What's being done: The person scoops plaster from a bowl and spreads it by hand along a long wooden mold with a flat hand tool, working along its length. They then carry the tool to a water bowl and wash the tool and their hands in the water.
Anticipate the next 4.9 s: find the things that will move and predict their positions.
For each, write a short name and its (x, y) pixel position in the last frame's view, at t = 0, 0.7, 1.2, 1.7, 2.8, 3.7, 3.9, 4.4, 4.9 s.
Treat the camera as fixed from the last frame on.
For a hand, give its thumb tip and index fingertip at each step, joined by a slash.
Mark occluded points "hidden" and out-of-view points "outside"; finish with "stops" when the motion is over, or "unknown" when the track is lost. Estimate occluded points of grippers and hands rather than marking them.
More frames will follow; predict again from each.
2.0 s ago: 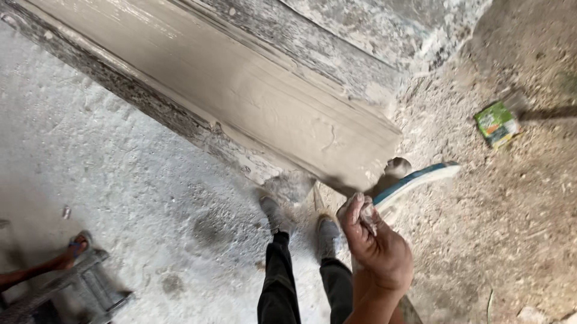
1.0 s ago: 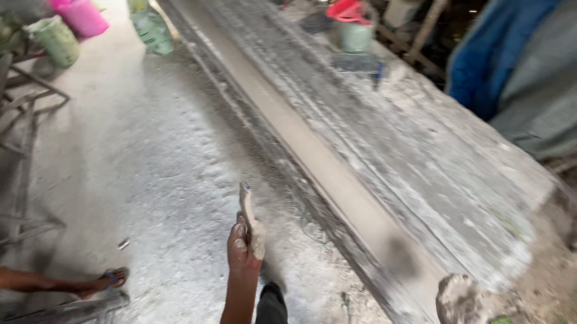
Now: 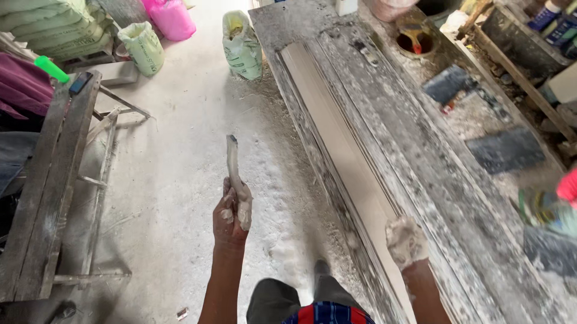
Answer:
curved blue-edged plaster scraper: (234, 173) (250, 63) (261, 56) (289, 52) (288, 39) (284, 36) (289, 53) (294, 69) (295, 69)
left hand: (232, 191)/(232, 182) (239, 81)/(242, 73) (249, 66)/(253, 62) (274, 61)/(279, 57) (279, 46)/(285, 49) (277, 46)/(279, 42) (278, 61)/(281, 54) (281, 82)/(282, 64) (281, 83)/(283, 64)
right hand: (414, 227)/(402, 223) (327, 65)/(321, 53) (313, 54)/(310, 58) (316, 32)/(318, 29) (323, 60)/(319, 63) (316, 62)/(307, 62) (323, 48)/(318, 52) (311, 59)/(310, 65) (311, 60)/(310, 63)

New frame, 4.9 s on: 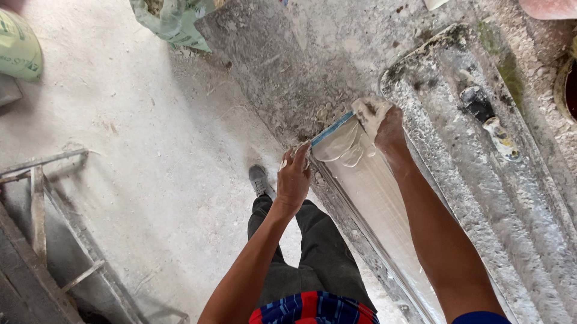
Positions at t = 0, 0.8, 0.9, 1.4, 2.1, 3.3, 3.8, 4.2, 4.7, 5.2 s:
curved blue-edged plaster scraper: (331, 129) (353, 156) (355, 159) (342, 136) (373, 188) (442, 281) outside outside outside outside
left hand: (311, 162)/(310, 133) (332, 181)/(334, 153) (334, 182)/(335, 155) (324, 166)/(322, 139) (353, 206)/(350, 192) (420, 293)/(421, 283) outside/(446, 323) outside outside outside
right hand: (358, 100)/(353, 99) (381, 129)/(375, 129) (388, 131)/(379, 130) (372, 113)/(367, 112) (403, 167)/(399, 166) (471, 267)/(465, 260) (505, 319)/(490, 310) outside outside outside

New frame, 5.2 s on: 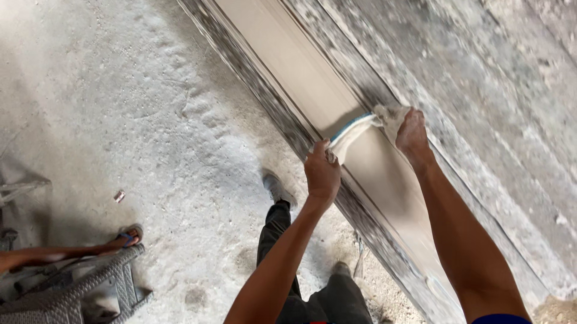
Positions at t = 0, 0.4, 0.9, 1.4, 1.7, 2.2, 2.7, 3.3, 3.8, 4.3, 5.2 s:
curved blue-edged plaster scraper: (350, 131) (384, 174) (434, 245) outside outside (494, 276) (141, 129) (44, 112) outside outside outside
left hand: (334, 155)/(327, 141) (365, 201)/(358, 186) (418, 272)/(412, 256) outside outside (476, 318)/(467, 300) (172, 151)/(168, 146) (70, 127)/(71, 126) outside outside outside
right hand: (385, 105)/(376, 109) (412, 155)/(410, 160) (475, 231)/(460, 224) (481, 321)/(463, 309) outside (492, 316)/(480, 308) (264, 177)/(253, 183) (289, 39)/(281, 45) outside outside outside

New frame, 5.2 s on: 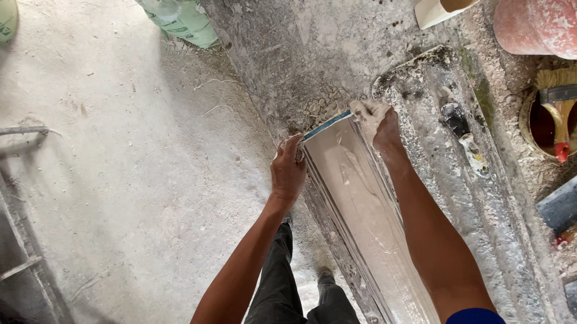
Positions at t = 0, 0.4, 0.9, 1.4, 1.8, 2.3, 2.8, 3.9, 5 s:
curved blue-edged plaster scraper: (326, 125) (328, 130) (355, 186) (382, 243) (405, 295) outside outside outside outside
left hand: (303, 149)/(301, 125) (310, 149)/(307, 131) (333, 208)/(331, 188) (361, 263)/(361, 247) (387, 317)/(387, 303) outside outside outside outside
right hand: (351, 98)/(350, 100) (355, 106)/(353, 104) (382, 166)/(379, 165) (410, 228)/(403, 226) (431, 278)/(424, 274) outside outside outside outside

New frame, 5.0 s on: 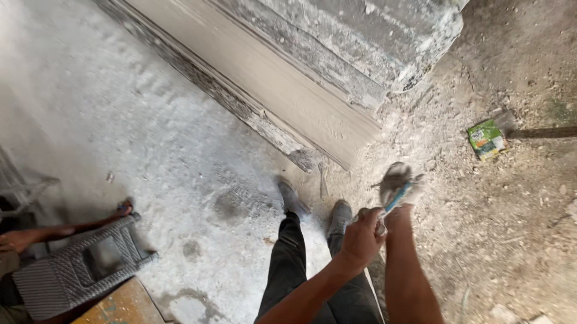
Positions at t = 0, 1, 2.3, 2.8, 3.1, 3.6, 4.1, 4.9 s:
curved blue-edged plaster scraper: (396, 199) (112, 77) outside outside outside outside outside outside
left hand: (386, 228)/(380, 207) (141, 104)/(141, 99) outside outside outside outside outside outside
right hand: (423, 166)/(420, 160) (240, 102)/(233, 106) outside outside outside outside outside outside

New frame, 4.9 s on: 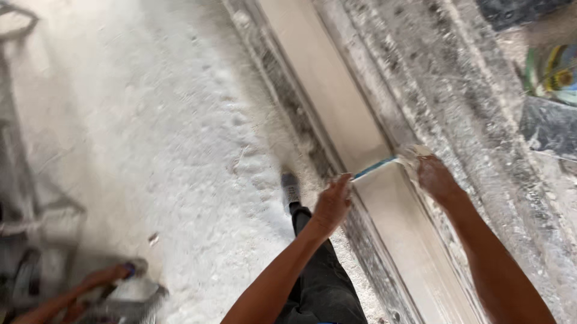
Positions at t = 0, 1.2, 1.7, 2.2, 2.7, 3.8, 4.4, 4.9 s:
curved blue-edged plaster scraper: (373, 168) outside outside outside outside outside (144, 323) (37, 230)
left hand: (352, 191)/(352, 166) outside outside outside outside outside (188, 318)/(182, 309) (65, 230)/(76, 217)
right hand: (413, 167)/(407, 157) outside outside outside outside outside outside (168, 184)/(157, 196)

